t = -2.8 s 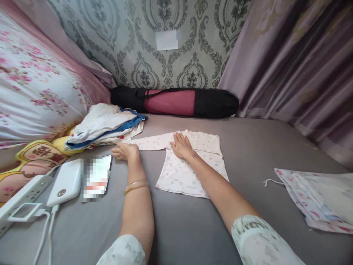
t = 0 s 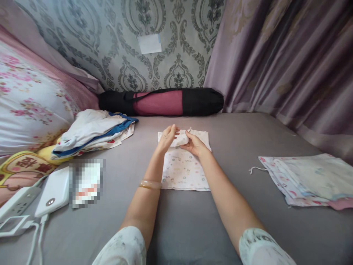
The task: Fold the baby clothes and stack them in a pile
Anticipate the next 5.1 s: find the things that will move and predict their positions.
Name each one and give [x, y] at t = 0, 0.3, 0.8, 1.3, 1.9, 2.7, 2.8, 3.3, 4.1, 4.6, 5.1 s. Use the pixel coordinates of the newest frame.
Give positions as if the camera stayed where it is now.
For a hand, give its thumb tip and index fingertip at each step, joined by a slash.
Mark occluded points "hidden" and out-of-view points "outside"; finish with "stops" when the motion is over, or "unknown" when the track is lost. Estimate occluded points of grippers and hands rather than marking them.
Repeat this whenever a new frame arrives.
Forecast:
left hand: [176, 125]/[179, 129] [163, 143]/[162, 132] [159, 150]/[165, 143] [166, 138]/[163, 135] [176, 140]/[173, 135] [178, 140]/[172, 135] [178, 140]/[173, 135] [176, 139]/[169, 134] [177, 136]/[172, 131] [178, 138]/[174, 132] [176, 138]/[171, 133]
right hand: [186, 131]/[181, 134] [186, 134]/[186, 132] [194, 139]/[192, 135] [203, 138]/[201, 133] [179, 144]/[177, 138] unknown

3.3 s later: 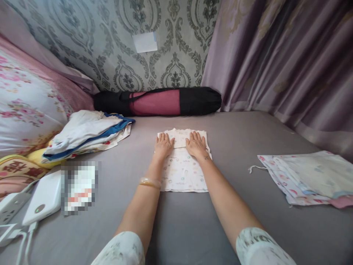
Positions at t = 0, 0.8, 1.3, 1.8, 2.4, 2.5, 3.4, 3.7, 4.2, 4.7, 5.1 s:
left hand: [173, 139]/[167, 134] [175, 136]/[170, 131] [176, 138]/[172, 132] [174, 138]/[168, 133] [170, 137]/[165, 133] [170, 137]/[164, 132] [178, 179]/[178, 163] [179, 185]/[180, 167] [169, 194]/[173, 181] [153, 191]/[162, 191] [148, 189]/[160, 186]

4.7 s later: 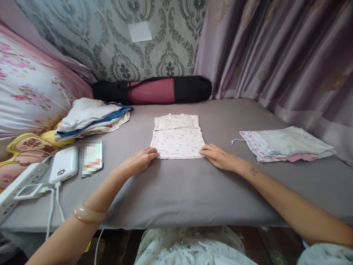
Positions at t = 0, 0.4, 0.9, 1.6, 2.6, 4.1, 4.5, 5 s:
pale pink patterned baby shirt: [177, 137] [177, 136] [177, 136] [177, 127] stops
left hand: [154, 157]/[160, 159] [149, 157]/[159, 156] [152, 150]/[156, 149] [154, 121]/[154, 124] [159, 115]/[158, 117] [174, 121]/[173, 117] stops
right hand: [207, 156]/[199, 157] [209, 154]/[199, 155] [208, 153]/[199, 154] [201, 120]/[199, 122] [196, 113]/[198, 115] [176, 123]/[174, 117] stops

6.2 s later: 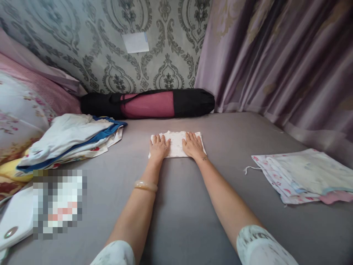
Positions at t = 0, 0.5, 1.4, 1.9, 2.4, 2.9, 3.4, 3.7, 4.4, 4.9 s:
left hand: [169, 140]/[163, 136] [162, 140]/[156, 136] [155, 136]/[154, 136] [153, 136]/[152, 135] [151, 136]/[151, 133] [150, 136]/[151, 133] [150, 135]/[151, 133] [149, 135]/[150, 132] [145, 133]/[147, 132] [142, 130]/[148, 132]
right hand: [184, 140]/[187, 133] [191, 138]/[196, 133] [185, 137]/[190, 132] [180, 141]/[182, 135] [171, 142]/[174, 135] [163, 141]/[166, 135] [159, 141]/[162, 134] [157, 143]/[161, 136] [150, 143]/[152, 136] [150, 144]/[150, 136]

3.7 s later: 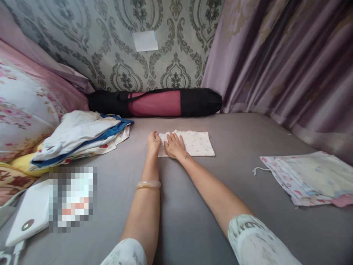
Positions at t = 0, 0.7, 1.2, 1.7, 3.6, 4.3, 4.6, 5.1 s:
pale pink patterned baby shirt: [184, 144] [185, 144] [184, 143] [185, 144] [184, 145] [184, 143] [186, 140] [192, 151]
left hand: [157, 134]/[158, 131] [153, 131]/[155, 131] [151, 128]/[156, 131] [177, 140]/[177, 135] [167, 138]/[169, 134] [168, 136]/[168, 135] [168, 131]/[166, 130] [167, 152]/[168, 150]
right hand: [166, 142]/[168, 135] [158, 142]/[160, 135] [158, 142]/[158, 134] [180, 142]/[179, 135] [201, 138]/[199, 135] [202, 136]/[200, 132] [207, 131]/[204, 128] [220, 150]/[213, 149]

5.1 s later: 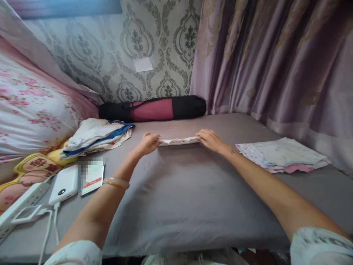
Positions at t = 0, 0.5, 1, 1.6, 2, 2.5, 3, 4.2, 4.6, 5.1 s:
pale pink patterned baby shirt: [179, 141] [179, 149] stops
left hand: [159, 142]/[161, 141] [155, 161]/[164, 158] [175, 145]/[175, 140] [178, 147]/[177, 143] [168, 144]/[164, 141] [167, 144]/[162, 140] [168, 145]/[164, 142] [176, 146]/[173, 141] [179, 149]/[176, 143] [170, 145]/[170, 140]
right hand: [199, 138]/[195, 138] [207, 158]/[197, 157] [183, 144]/[180, 138] [182, 147]/[180, 142] [189, 143]/[192, 138] [191, 142]/[194, 138] [188, 144]/[192, 139] [184, 144]/[185, 138] [183, 147]/[183, 141] [177, 145]/[179, 140]

